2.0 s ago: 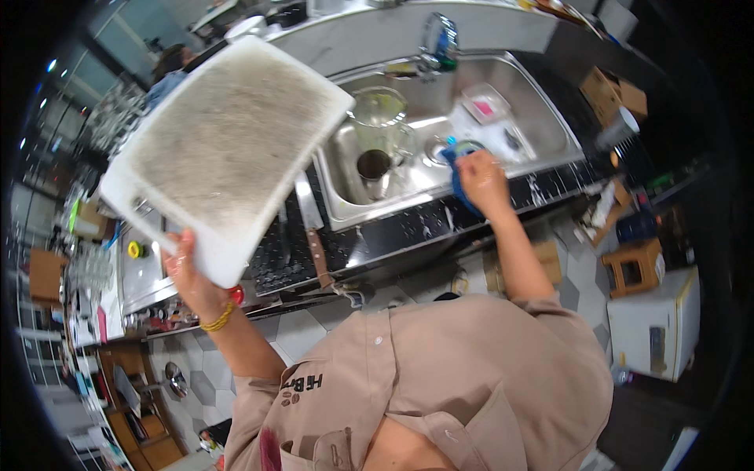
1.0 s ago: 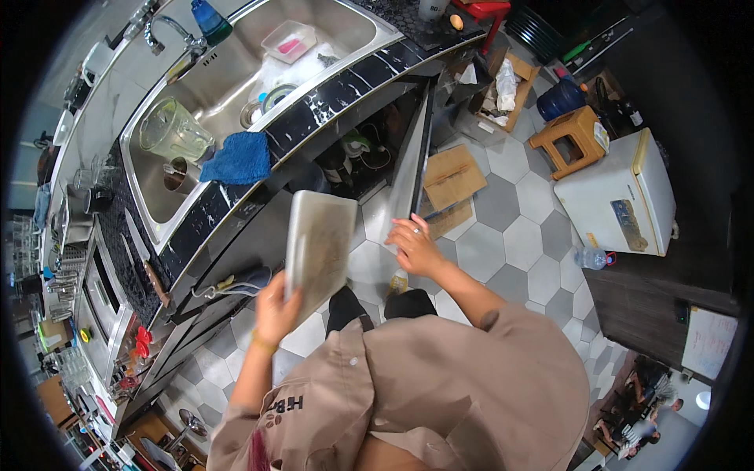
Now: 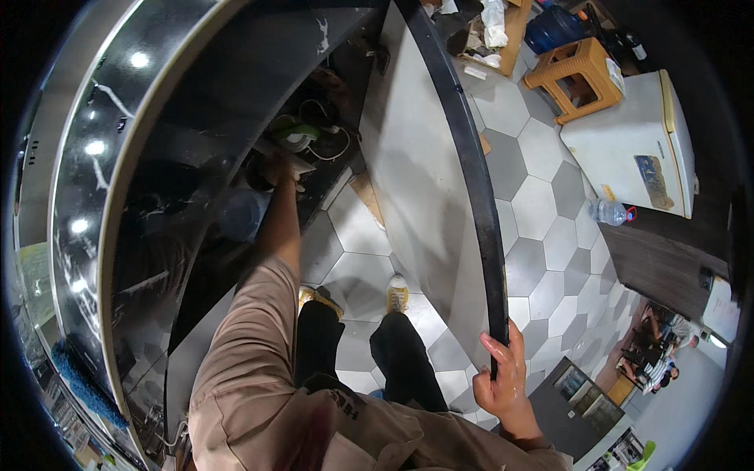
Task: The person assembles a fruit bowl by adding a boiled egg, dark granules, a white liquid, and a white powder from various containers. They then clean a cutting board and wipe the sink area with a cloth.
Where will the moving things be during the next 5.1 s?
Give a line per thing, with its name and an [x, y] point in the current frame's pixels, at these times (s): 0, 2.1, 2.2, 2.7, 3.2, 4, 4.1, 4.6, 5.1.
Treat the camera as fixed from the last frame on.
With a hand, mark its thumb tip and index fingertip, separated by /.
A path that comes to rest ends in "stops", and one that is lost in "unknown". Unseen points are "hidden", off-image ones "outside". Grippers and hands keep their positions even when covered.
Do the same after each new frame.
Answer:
large wooden-handled knife: hidden hidden hidden hidden hidden [325, 431] [260, 374] [311, 243] hidden
dark cabinet door: [436, 194] [378, 188] [378, 188] [378, 188] [378, 188] [378, 188] [378, 188] [378, 188] [398, 206]

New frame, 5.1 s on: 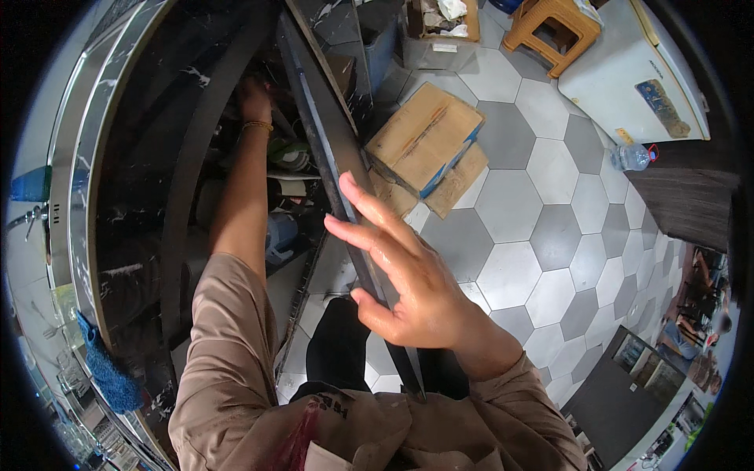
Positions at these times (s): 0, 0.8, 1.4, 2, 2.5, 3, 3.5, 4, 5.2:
dark cabinet door: [339, 194] [338, 167] [291, 193] [287, 211] stops
Aqua cardboard box: [425, 141] [425, 141] [425, 141] [425, 141] [425, 141] [424, 163] [423, 154] [436, 123] [433, 123]
left hand: [256, 76]/[260, 80] [263, 73]/[260, 71] [321, 362]/[326, 366] [345, 241]/[346, 252] [404, 220]/[408, 229] [401, 232]/[391, 227] [401, 199]/[396, 201] [413, 158]/[431, 163] [475, 104]/[459, 105]
right hand: [369, 287]/[329, 225] [356, 291]/[329, 216] [229, 312]/[226, 242] [472, 178]/[469, 172] [537, 142]/[538, 138] [464, 124]/[462, 128] [467, 125]/[462, 127] [470, 101]/[462, 107] [499, 125]/[492, 131]

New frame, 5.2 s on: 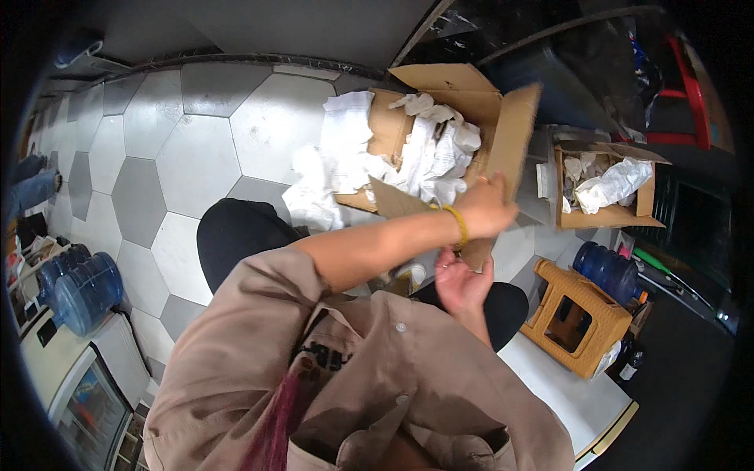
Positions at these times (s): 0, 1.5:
Aqua cardboard box: [454, 153] [492, 179]
pile of crumpled white paper: [383, 159] [328, 178]
left hand: [508, 202]/[496, 181] [298, 206]/[310, 175]
right hand: [479, 248]/[466, 237] [364, 238]/[365, 219]

